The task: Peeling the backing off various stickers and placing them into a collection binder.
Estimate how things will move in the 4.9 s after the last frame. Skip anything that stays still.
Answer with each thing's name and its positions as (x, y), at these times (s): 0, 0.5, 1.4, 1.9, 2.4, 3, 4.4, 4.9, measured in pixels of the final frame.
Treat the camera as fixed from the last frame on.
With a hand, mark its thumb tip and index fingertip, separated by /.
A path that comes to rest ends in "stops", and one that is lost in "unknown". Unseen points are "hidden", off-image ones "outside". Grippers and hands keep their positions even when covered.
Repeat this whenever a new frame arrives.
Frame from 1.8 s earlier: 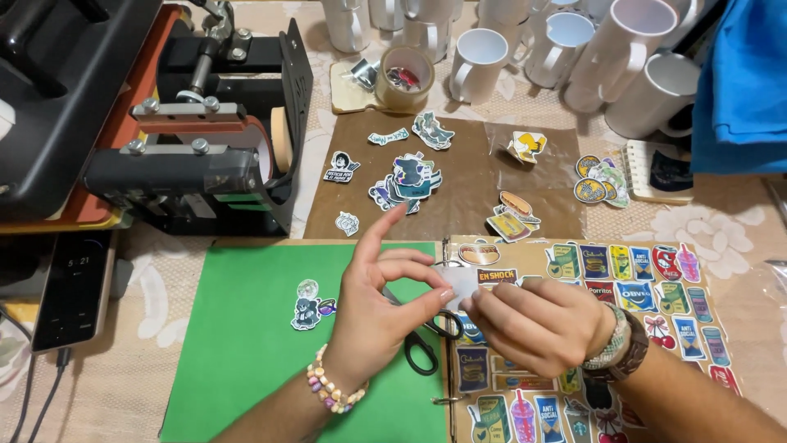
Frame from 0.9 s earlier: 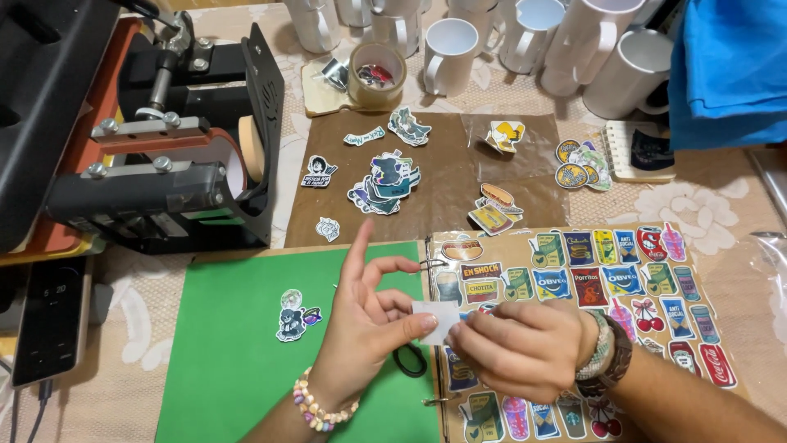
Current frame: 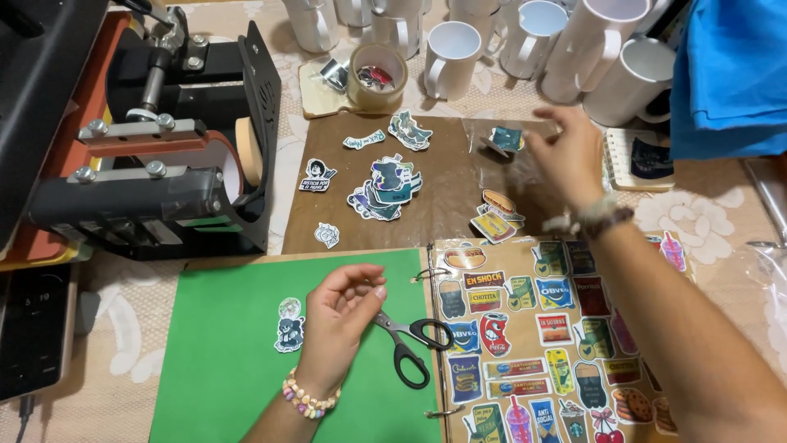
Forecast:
black-handled scissors: (393, 330) (393, 330) (393, 330) (393, 330) (393, 330) (393, 330) (415, 296) (491, 360)
teal square sticker: (505, 139) (505, 139) (552, 121) (562, 169) stops
left hand: (384, 293)/(382, 270) (401, 306)/(405, 295) (401, 308)/(407, 300) (404, 306)/(409, 295) (431, 345)/(444, 304) (414, 312)/(395, 264) (422, 329)/(418, 325) (457, 323)/(459, 313)
right hand: (526, 131)/(535, 113) (486, 181)/(485, 170) (571, 120)/(571, 120) (572, 148)/(579, 146) (451, 306)/(444, 298) (459, 319)/(460, 326) (426, 332)/(414, 302) outside/(476, 380)

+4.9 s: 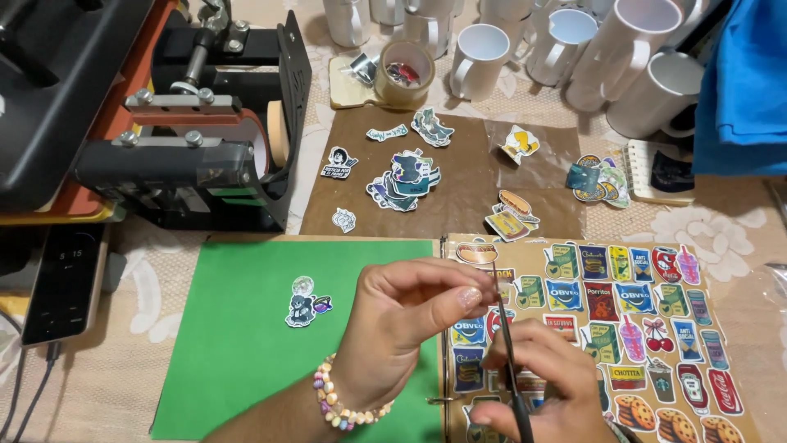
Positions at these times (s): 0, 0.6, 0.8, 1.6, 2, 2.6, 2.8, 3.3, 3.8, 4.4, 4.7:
black-handled scissors: (507, 338) (503, 345) (500, 345) (472, 320) (436, 333) (399, 328) stops
dark blue character sticker: (409, 169) (409, 169) (409, 169) (409, 169) (409, 169) (409, 169) (403, 165) (410, 162) (426, 168) (481, 275) (528, 268)
purple BTS logo sticker: hidden hidden hidden hidden hidden hidden hidden hidden (426, 190) (448, 292) (447, 302)
left hand: (477, 298)/(480, 289) (474, 297)/(479, 288) (469, 294)/(472, 289) (410, 278)/(397, 199) (380, 265)/(369, 201) (310, 225)/(246, 193) (310, 231)/(254, 198) (312, 230)/(262, 200) (328, 238)/(274, 193) (438, 279)/(405, 207) (443, 293)/(432, 211)
right hand: (476, 421)/(487, 364) (468, 406)/(490, 366) (470, 399)/(503, 364) (513, 333)/(501, 310) (455, 374)/(442, 326) (391, 243)/(390, 235) (407, 180)/(404, 163) (416, 169)/(424, 162) (430, 183)/(429, 163) (478, 289)/(471, 285) (522, 284)/(531, 257)

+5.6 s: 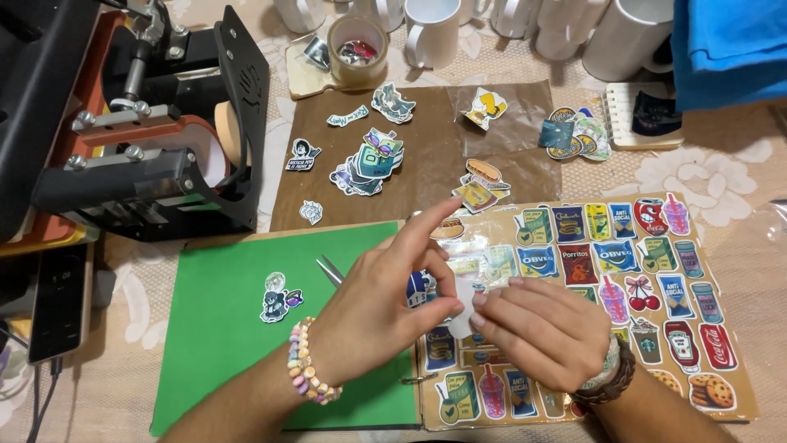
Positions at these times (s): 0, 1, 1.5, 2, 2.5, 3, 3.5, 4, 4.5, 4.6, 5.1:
dark blue character sticker: (465, 308) (523, 235) (555, 124) (568, 111) (559, 126) stops
purple sunglasses sticker: (380, 143) (380, 143) (380, 143) (380, 143) (380, 143) (380, 143) (386, 147) (386, 133) (396, 196) (406, 208) (413, 233)
left hand: (458, 309)/(458, 201) (338, 277)/(338, 267) (330, 304)/(331, 295) (391, 348)/(394, 345) (393, 335)/(403, 325) (394, 331)/(401, 320) (370, 159)/(376, 154) (373, 146)/(381, 147) (379, 186)/(375, 187) (389, 203)/(384, 204) (389, 235)/(383, 243)
right hand: (488, 332)/(474, 316) (545, 250)/(549, 219) (567, 126)/(576, 116) (578, 110)/(589, 104) (419, 304)/(412, 296) (406, 323)/(403, 318) (436, 277)/(434, 268) (435, 277)/(434, 269) (454, 254)/(452, 244) (459, 247)/(456, 239) (453, 249)/(451, 248)

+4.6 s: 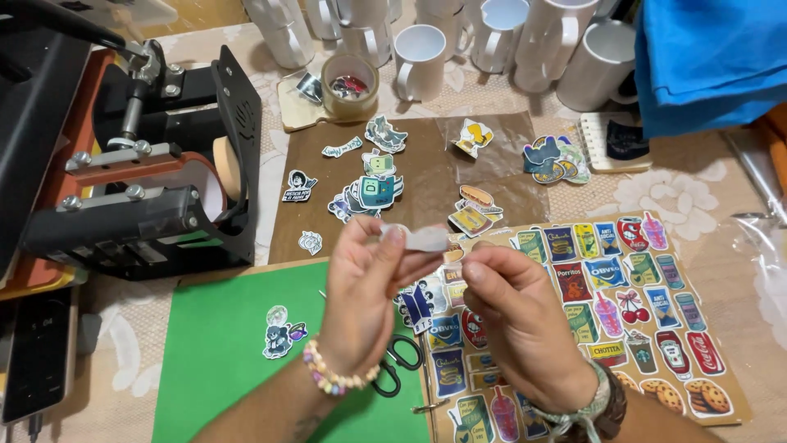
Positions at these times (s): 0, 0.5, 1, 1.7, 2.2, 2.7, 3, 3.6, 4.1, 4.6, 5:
black-handled scissors: (393, 357) (393, 357) (393, 357) (393, 357) (393, 357) (393, 357) (393, 357) (393, 357) (393, 357) (363, 342) (363, 333)
purple sunglasses sticker: (418, 237) (428, 263) (427, 284) (275, 315) (257, 331) stops
left hand: (402, 234)/(395, 234) (411, 266)/(402, 273) (422, 301)/(414, 302) (283, 334)/(287, 331) (204, 291)/(199, 273) (199, 260)/(193, 257) (235, 296)/(226, 294) (349, 314)/(348, 294) (416, 313)/(420, 282) (341, 293)/(336, 299) (350, 292)/(346, 290)
right hand: (470, 273)/(466, 265) (468, 275)/(466, 275) (466, 282)/(474, 280) (447, 327)/(440, 326) (408, 371)/(402, 365) (417, 368)/(411, 364) (393, 368)/(389, 346) (389, 299)/(391, 306) (449, 306)/(447, 306) (386, 380)/(375, 329) (393, 361)/(380, 304)

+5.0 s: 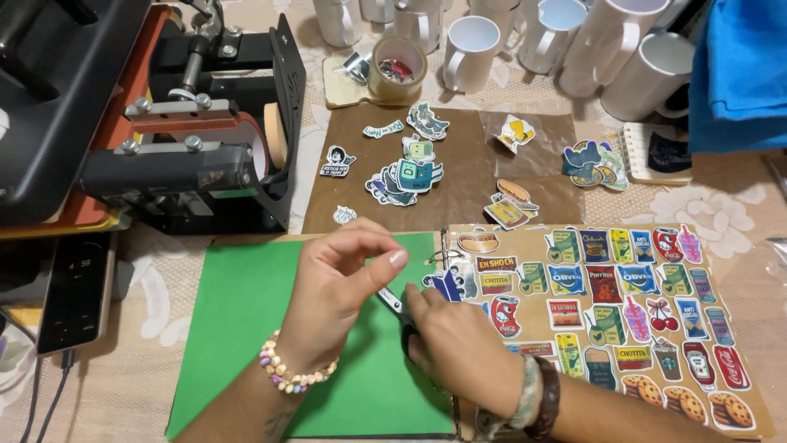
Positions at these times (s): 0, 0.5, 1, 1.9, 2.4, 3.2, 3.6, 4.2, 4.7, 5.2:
black-handled scissors: (396, 308) (457, 324) (509, 325) (507, 325) (514, 292) (411, 339) (401, 323) stops
light green cartoon sticker: (418, 150) (418, 150) (418, 150) (418, 150) (418, 150) (418, 150) (418, 150) (411, 149) (428, 138) (456, 209)
left hand: (405, 259)/(401, 256) (450, 261)/(445, 255) (473, 253)/(480, 246) (474, 255)/(481, 249) (465, 242)/(403, 119) (435, 205)/(392, 118) (369, 171)/(254, 68) (328, 158)/(191, 56) (361, 165)/(260, 51) (446, 232)/(415, 112)
right hand: (418, 340)/(411, 283) (431, 356)/(428, 309) (471, 377)/(488, 327) (466, 367)/(484, 323) (512, 312)/(526, 288) (418, 403)/(416, 333) (445, 237)/(434, 238) (419, 158)/(415, 147) (437, 145)/(441, 141) (477, 230)/(474, 218)

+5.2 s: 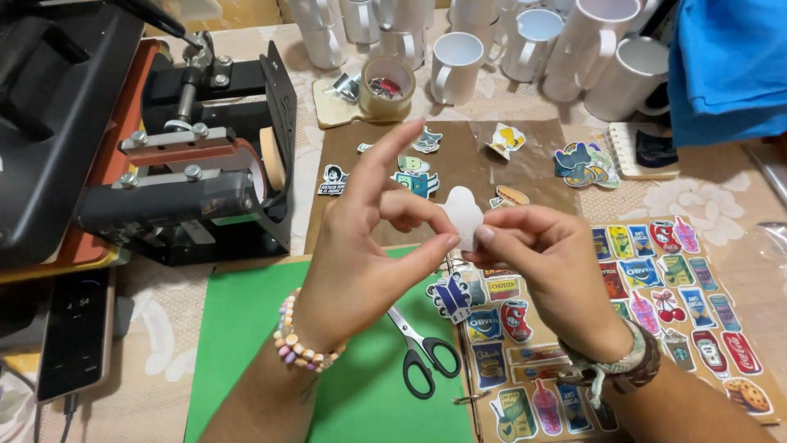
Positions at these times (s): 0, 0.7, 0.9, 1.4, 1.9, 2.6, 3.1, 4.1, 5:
black-handled scissors: (412, 337) (412, 337) (412, 337) (412, 337) (412, 337) (412, 337) (412, 337) (412, 337) (401, 325)
light green cartoon sticker: (462, 217) (467, 241) (458, 250) (534, 165) (513, 207) hidden hidden (496, 209) (496, 209)
left hand: (456, 240)/(418, 126) (471, 253)/(460, 149) (477, 278)/(439, 131) (429, 199)/(418, 155) (435, 209)/(441, 189) (431, 223)/(460, 195) (433, 226)/(464, 195) (453, 234)/(450, 219) (396, 203)/(390, 195)
right hand: (482, 235)/(477, 224) (480, 256)/(478, 247) (483, 264)/(483, 256) (563, 182)/(567, 169) (519, 219)/(519, 207) (478, 206)/(483, 209) (479, 202)/(482, 203) (507, 232)/(513, 235) (429, 360)/(413, 325)

